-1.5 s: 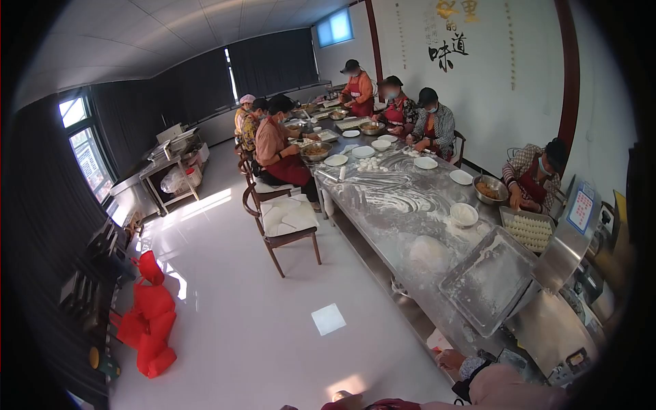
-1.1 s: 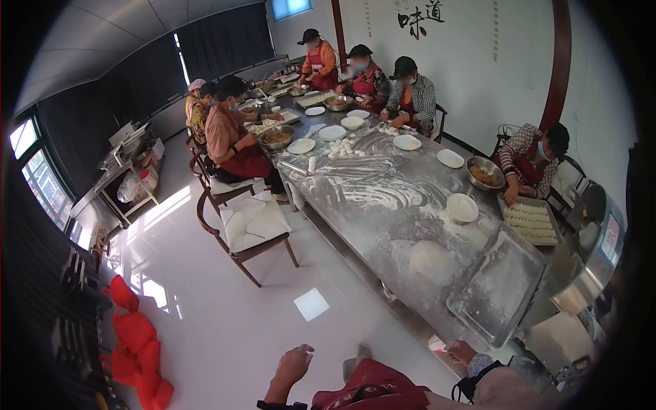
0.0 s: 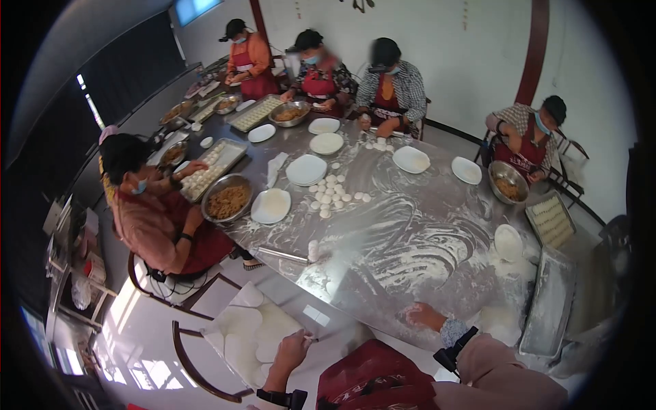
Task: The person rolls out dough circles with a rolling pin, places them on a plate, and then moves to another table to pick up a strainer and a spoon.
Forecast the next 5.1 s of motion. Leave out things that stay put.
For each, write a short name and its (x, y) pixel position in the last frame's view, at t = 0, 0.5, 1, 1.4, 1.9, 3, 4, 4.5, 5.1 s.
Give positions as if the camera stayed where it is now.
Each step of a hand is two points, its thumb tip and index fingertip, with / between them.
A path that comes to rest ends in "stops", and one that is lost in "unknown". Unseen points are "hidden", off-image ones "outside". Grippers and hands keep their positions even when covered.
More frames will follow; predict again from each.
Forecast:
steel rolling pin with white handle: (286, 255) (286, 255) (286, 255) (286, 255) (286, 255) (286, 255) (286, 255) (284, 252) (273, 260)
bunch of small dough pieces: (330, 195) (330, 195) (330, 195) (331, 194) (359, 174) (369, 168) stops
dough piece for a wrapper: hidden hidden hidden hidden hidden (305, 227) (278, 245) (284, 241) (291, 259)
dough piece for a wrapper: hidden hidden hidden hidden hidden (334, 197) (304, 233) stops
left hand: (309, 342)/(309, 336) (302, 270)/(305, 268) (308, 217)/(312, 213) (306, 202)/(304, 188) (340, 175)/(342, 161) (299, 232)/(307, 227) (278, 246)/(280, 240) (284, 241)/(286, 237) (292, 256)/(292, 253)
right hand: (406, 313)/(403, 312) (383, 252)/(384, 249) (359, 210)/(366, 206) (320, 212)/(325, 207) (348, 186)/(355, 177) (329, 203)/(329, 193) (271, 269)/(270, 267) (306, 246)/(316, 239) (294, 256)/(298, 257)

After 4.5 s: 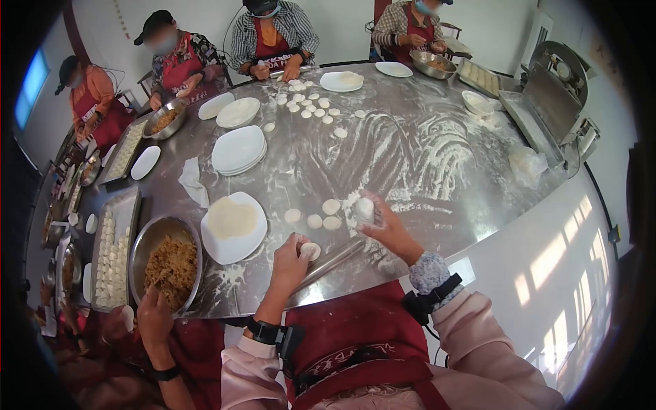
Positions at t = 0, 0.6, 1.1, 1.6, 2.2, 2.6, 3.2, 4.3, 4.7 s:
steel rolling pin with white handle: (334, 261) (346, 283) (351, 283) (348, 269) (332, 263) (330, 263) (349, 279) (329, 264) (327, 264)
dough piece for a wrapper: (310, 250) (340, 265) (347, 264) (348, 257) (348, 263) (348, 263) (345, 259) (344, 263) (346, 264)
left hand: (309, 250)/(305, 243) (337, 260)/(331, 256) (340, 254)/(337, 250) (342, 251)/(337, 248) (343, 243)/(341, 239) (342, 241)/(342, 238) (336, 248)/(337, 244) (339, 241)/(339, 236) (338, 242)/(339, 236)
right hand: (365, 220)/(368, 199) (377, 243)/(380, 240) (372, 226)/(380, 222) (368, 222)/(377, 214) (357, 209)/(368, 198) (357, 207)/(367, 197) (372, 227)/(382, 214) (358, 208)/(368, 200) (355, 206)/(366, 198)

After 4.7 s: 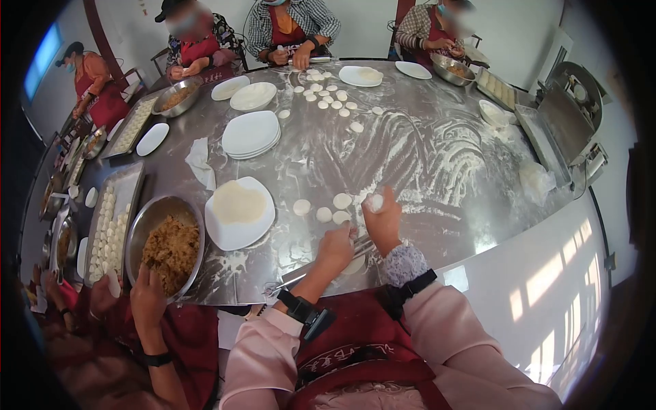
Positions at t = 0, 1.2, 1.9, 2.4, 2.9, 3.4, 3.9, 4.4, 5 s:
steel rolling pin with white handle: (334, 259) (349, 280) (344, 274) (353, 272) (342, 262) (338, 259) (348, 267) (358, 274) (352, 265)
dough piece for a wrapper: (353, 261) (344, 255) (238, 206) stops
dough piece for a wrapper: (324, 214) (324, 214) (321, 230) (356, 255) (351, 252) (357, 260) (359, 255) (357, 256) (356, 251)
left hand: (347, 238)/(348, 232) (336, 249)/(334, 239) (321, 231)/(323, 221) (357, 251)/(354, 248) (351, 247)/(347, 244) (352, 240)/(349, 237) stops
right hand: (369, 204)/(381, 196) (388, 231)/(396, 227) (384, 225)/(393, 222) (381, 223)/(392, 219) (372, 209)/(383, 200) (369, 203)/(380, 198) (376, 215)/(386, 212) (383, 225)/(393, 220) (377, 216)/(389, 210)

